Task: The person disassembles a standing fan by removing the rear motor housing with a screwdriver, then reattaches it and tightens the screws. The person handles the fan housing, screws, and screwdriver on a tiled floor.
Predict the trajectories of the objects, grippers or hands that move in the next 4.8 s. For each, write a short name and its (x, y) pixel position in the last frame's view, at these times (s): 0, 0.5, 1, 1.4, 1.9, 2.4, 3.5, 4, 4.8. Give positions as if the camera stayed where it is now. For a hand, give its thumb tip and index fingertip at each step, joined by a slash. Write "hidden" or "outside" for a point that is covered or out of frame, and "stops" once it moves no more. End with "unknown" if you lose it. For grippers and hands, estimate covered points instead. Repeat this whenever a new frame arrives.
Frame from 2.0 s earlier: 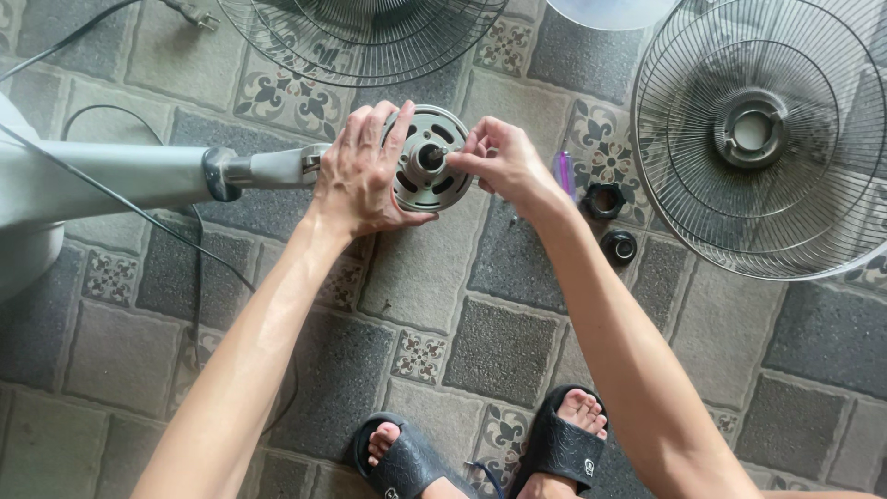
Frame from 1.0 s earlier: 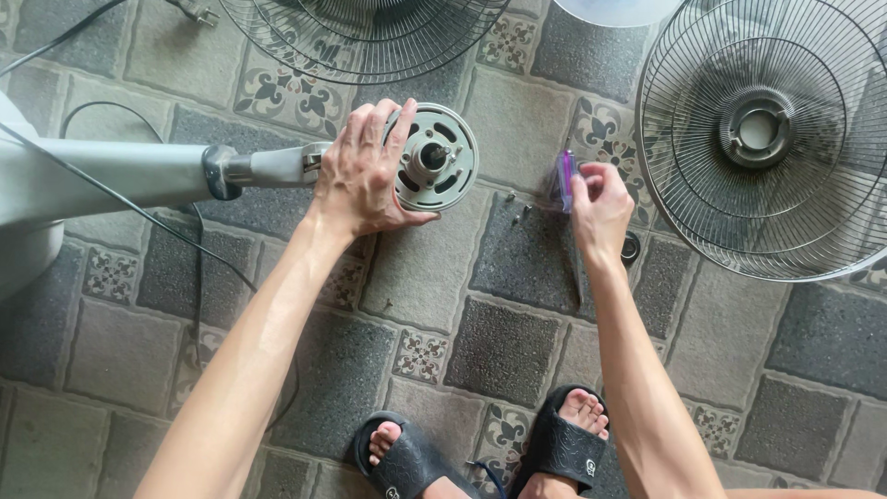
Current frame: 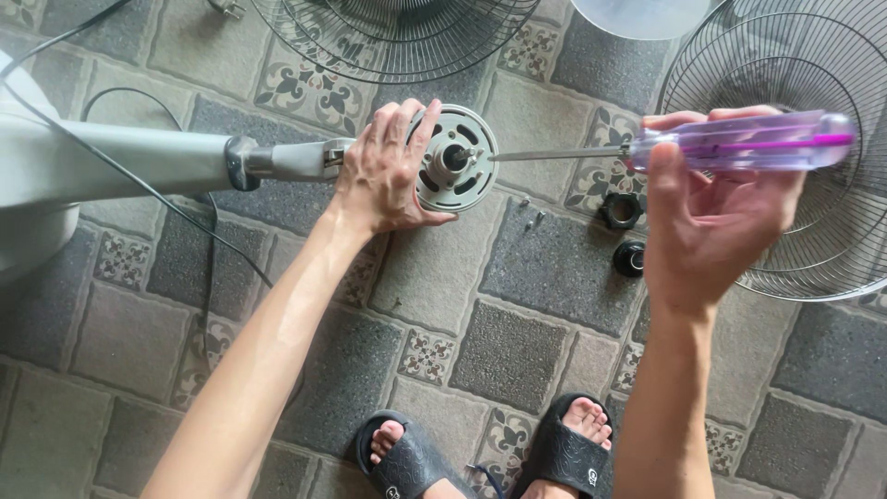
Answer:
purple-handled screwdriver: (679, 147) (610, 152) (602, 150) (586, 134) (549, 133) (556, 128) (538, 118) (562, 126) (556, 134)
right hand: (664, 134)/(726, 107) (591, 150)/(638, 130) (582, 148)/(628, 126) (565, 135)/(602, 105) (533, 134)/(559, 96) (557, 93)/(624, 13) (613, 93)/(596, 43) (599, 84)/(652, 53) (577, 110)/(598, 76)

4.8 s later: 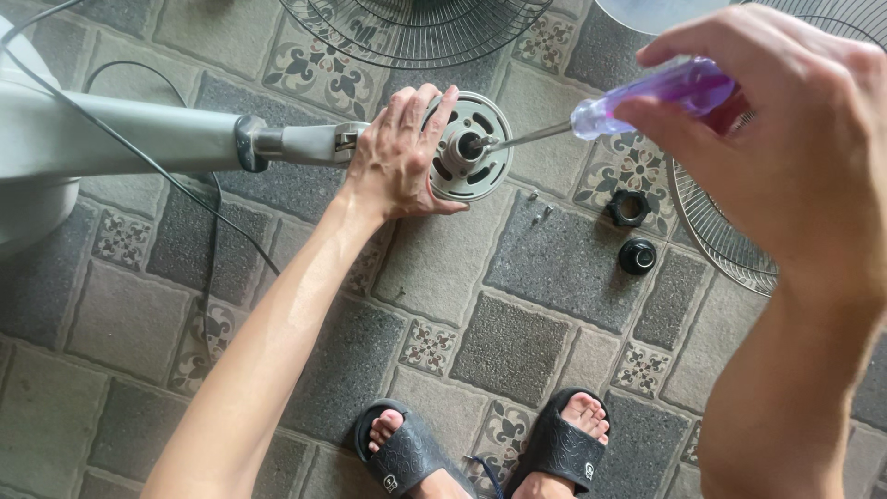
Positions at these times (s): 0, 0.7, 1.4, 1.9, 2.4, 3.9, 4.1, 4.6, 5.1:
purple-handled screwdriver: (607, 115) (605, 117) (606, 121) (604, 121) (602, 126) (605, 123) (595, 128) (597, 133) (595, 118)
right hand: (619, 95)/(641, 62) (641, 125)/(631, 83) (617, 123)/(651, 47) (633, 113)/(648, 71) (619, 125)/(643, 60) (634, 126)/(633, 90) (612, 97)/(634, 75) (622, 151)/(623, 102) (617, 60)/(648, 56)

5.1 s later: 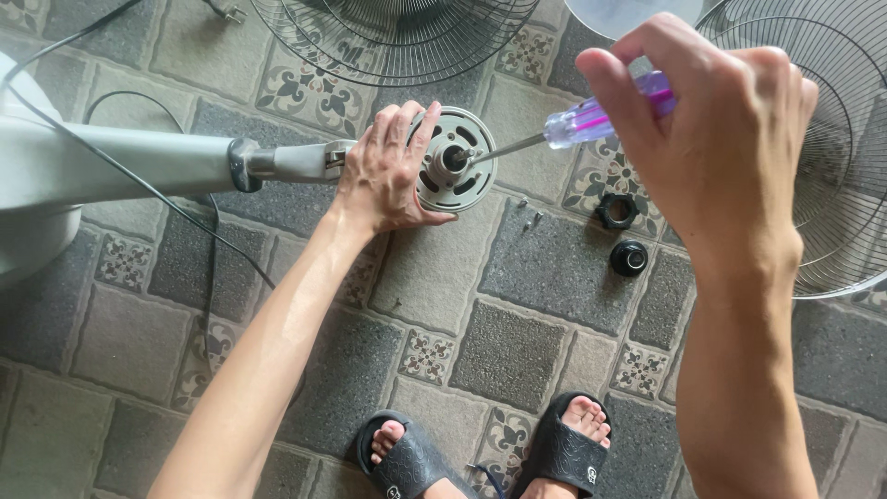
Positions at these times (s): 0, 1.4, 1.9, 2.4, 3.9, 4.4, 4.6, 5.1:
right hand: (588, 71)/(619, 66) (592, 157)/(591, 100) (589, 89)/(617, 82) (610, 155)/(601, 117) (563, 136)/(573, 96) (573, 117)/(598, 82) (574, 100)/(608, 82) (582, 158)/(588, 103)

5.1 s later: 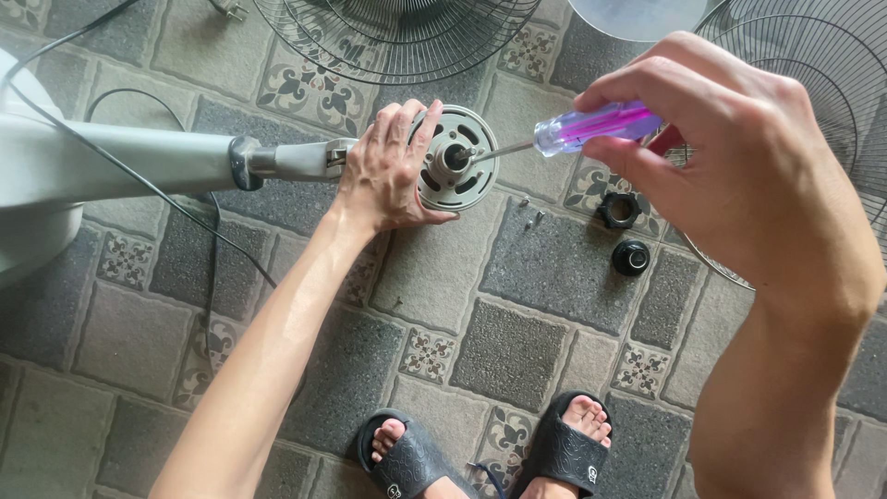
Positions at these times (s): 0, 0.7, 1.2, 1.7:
right hand: (585, 155)/(591, 99) (584, 151)/(584, 98) (591, 77)/(632, 82) (588, 176)/(579, 121)

